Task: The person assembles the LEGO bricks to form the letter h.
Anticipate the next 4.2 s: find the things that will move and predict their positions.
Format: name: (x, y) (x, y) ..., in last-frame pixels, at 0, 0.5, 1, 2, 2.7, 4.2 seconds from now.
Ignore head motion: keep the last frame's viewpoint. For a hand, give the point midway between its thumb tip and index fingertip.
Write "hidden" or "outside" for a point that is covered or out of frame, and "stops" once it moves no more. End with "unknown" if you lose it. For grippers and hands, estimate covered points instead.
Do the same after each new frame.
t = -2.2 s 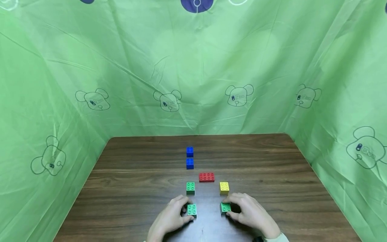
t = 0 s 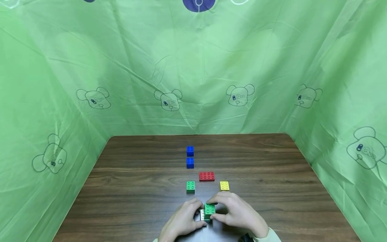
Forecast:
right hand: (209, 213) (205, 215) (204, 215) (203, 217) (204, 218) (218, 190)

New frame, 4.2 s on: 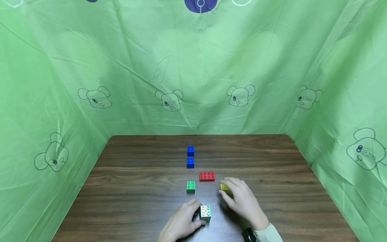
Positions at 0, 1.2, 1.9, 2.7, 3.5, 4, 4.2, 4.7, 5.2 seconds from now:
green square LEGO brick: (206, 219) (168, 199) (149, 195) stops
green square LEGO brick: (206, 212) (166, 191) (146, 188) stops
green square LEGO brick: (191, 186) (191, 186) (191, 186) (191, 186) (193, 187) (203, 203) (208, 208) (213, 216) (212, 215)
left hand: (203, 220) (165, 198) (145, 192) (189, 181) (193, 189) (204, 204) (210, 212) (214, 220) (213, 220)

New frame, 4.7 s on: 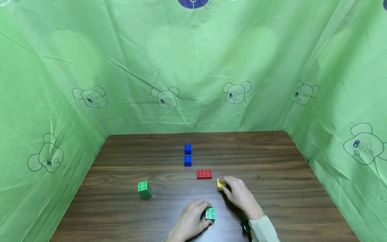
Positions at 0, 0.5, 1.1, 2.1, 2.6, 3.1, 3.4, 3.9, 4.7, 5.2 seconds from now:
yellow square LEGO brick: (221, 184) (220, 183) (214, 195) (209, 206) stops
right hand: (220, 186) (219, 185) (212, 199) (207, 212) stops

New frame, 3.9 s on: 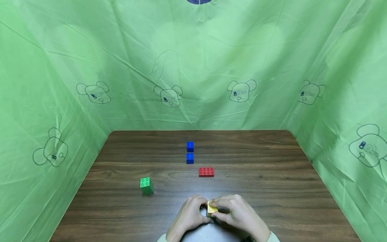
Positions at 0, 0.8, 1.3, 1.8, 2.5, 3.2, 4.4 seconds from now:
green square LEGO brick: (210, 216) (210, 217) (210, 217) (210, 217) (227, 199) (233, 198) (233, 198)
yellow square LEGO brick: (212, 208) (213, 209) (213, 209) (213, 209) (230, 193) (235, 191) (236, 191)
left hand: (211, 217) (212, 218) (212, 217) (213, 216) (210, 214) (165, 183) (148, 184)
right hand: (210, 212) (211, 214) (210, 214) (211, 213) (229, 196) (235, 194) (235, 194)

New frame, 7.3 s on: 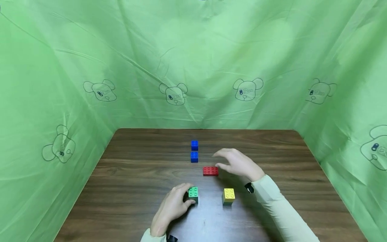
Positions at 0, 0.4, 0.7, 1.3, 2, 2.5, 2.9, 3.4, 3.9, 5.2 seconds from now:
green square LEGO brick: (194, 200) (194, 200) (194, 200) (200, 202) (211, 201) (212, 201) (213, 202) (213, 202) hidden hidden
green square LEGO brick: (193, 193) (193, 193) (193, 193) (199, 194) (211, 194) (210, 195) (210, 196) (210, 198) (211, 198) hidden
red rectangular LEGO brick: (210, 171) (210, 171) (210, 171) (218, 169) (224, 181) (220, 192) stops
left hand: (194, 197) (194, 197) (194, 198) (199, 199) (211, 200) (213, 199) (214, 200) (214, 200) (215, 195) (213, 195)
right hand: (214, 163) (208, 172) (207, 173) (216, 170) (222, 185) (218, 196) (217, 196) (216, 196) (217, 196) (223, 195)

